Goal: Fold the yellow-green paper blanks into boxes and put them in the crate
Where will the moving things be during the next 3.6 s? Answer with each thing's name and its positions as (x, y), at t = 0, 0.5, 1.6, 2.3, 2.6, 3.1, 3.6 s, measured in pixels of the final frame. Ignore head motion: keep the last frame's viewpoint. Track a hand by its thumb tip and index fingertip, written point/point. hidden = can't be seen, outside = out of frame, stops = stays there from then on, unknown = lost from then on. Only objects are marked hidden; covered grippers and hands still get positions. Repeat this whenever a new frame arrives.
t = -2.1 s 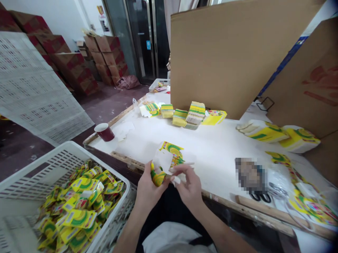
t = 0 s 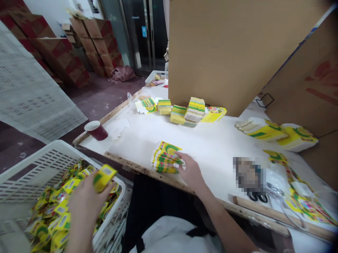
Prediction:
yellow-green paper box: (104, 179) (77, 196) stops
yellow-green paper box: (167, 157) (169, 153) (160, 165) stops
left hand: (116, 180)/(101, 172) (160, 173)/(153, 158) (162, 180)/(159, 160) (163, 176)/(157, 159) (158, 175)/(156, 161) (161, 176)/(159, 161) (162, 174)/(156, 157)
right hand: (177, 167)/(172, 153) (177, 165)/(179, 155) (166, 174)/(156, 169) (161, 175)/(156, 157) (167, 171)/(161, 156) (170, 172)/(161, 167) (171, 171)/(161, 162)

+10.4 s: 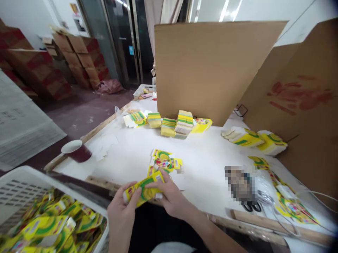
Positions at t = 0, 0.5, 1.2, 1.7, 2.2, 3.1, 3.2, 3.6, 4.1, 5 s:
yellow-green paper box: (144, 189) (138, 194) outside stops
yellow-green paper box: (157, 171) (157, 171) (157, 171) (158, 178) (137, 193) (156, 192) (157, 189) (163, 192) (154, 193) (155, 194)
left hand: (140, 189)/(133, 184) (130, 191)/(124, 188) (131, 198)/(126, 188) (151, 187)/(142, 174) (129, 186)/(140, 185) (159, 205)/(150, 177) (156, 198)/(149, 179) (162, 203)/(159, 183) (157, 200)/(148, 182) (154, 205)/(156, 183)
right hand: (156, 199)/(146, 186) (152, 203)/(154, 170) (176, 190)/(167, 177) (171, 191)/(167, 180) (147, 227)/(146, 196) (162, 197)/(149, 202) (163, 192)/(159, 173) (158, 189)/(150, 175) (160, 203)/(147, 198) (164, 205)/(146, 196)

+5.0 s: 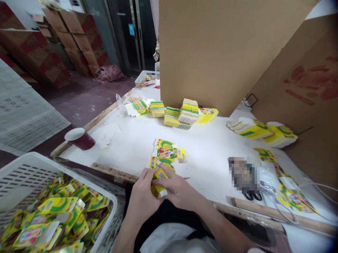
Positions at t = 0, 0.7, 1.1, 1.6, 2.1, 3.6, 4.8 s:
left hand: (158, 190)/(160, 171) (158, 189)/(157, 169) (162, 190)/(158, 167) (156, 189)/(159, 169) (156, 188)/(157, 170) (157, 191)/(152, 172) (150, 182)/(142, 176)
right hand: (167, 191)/(150, 183) (166, 192)/(151, 178) (165, 189)/(157, 193) (164, 192)/(156, 195) (163, 188)/(156, 182) (164, 190)/(153, 184) (163, 176)/(164, 160)

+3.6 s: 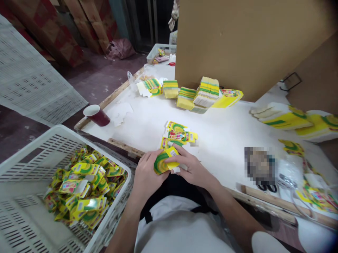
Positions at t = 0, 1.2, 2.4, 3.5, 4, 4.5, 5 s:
left hand: (167, 169)/(164, 152) (162, 160)/(154, 154) (167, 161)/(160, 157) (176, 169)/(168, 151) (169, 165)/(165, 148) (167, 165)/(164, 148) (170, 166)/(166, 149)
right hand: (175, 169)/(165, 163) (175, 156)/(177, 141) (184, 150)/(181, 146) (173, 172)/(173, 146) (171, 167)/(171, 144) stops

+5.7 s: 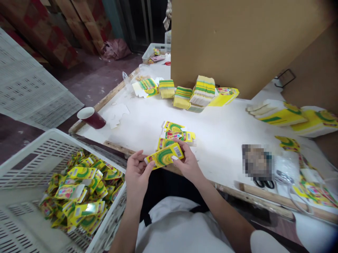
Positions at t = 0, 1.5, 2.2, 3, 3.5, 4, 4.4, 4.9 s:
yellow-green paper box blank: (166, 143) (166, 143) (166, 143) (166, 143) (166, 143) (167, 149) (134, 170) (133, 165)
left hand: (153, 161)/(142, 152) (159, 165)/(151, 160) (157, 163)/(149, 157) unknown
right hand: (171, 157)/(173, 141) (175, 156)/(171, 143) (170, 163)/(169, 141) (187, 149)/(183, 144) (183, 156)/(177, 148) (181, 154)/(184, 145) (160, 176)/(161, 167) (155, 177)/(157, 165)

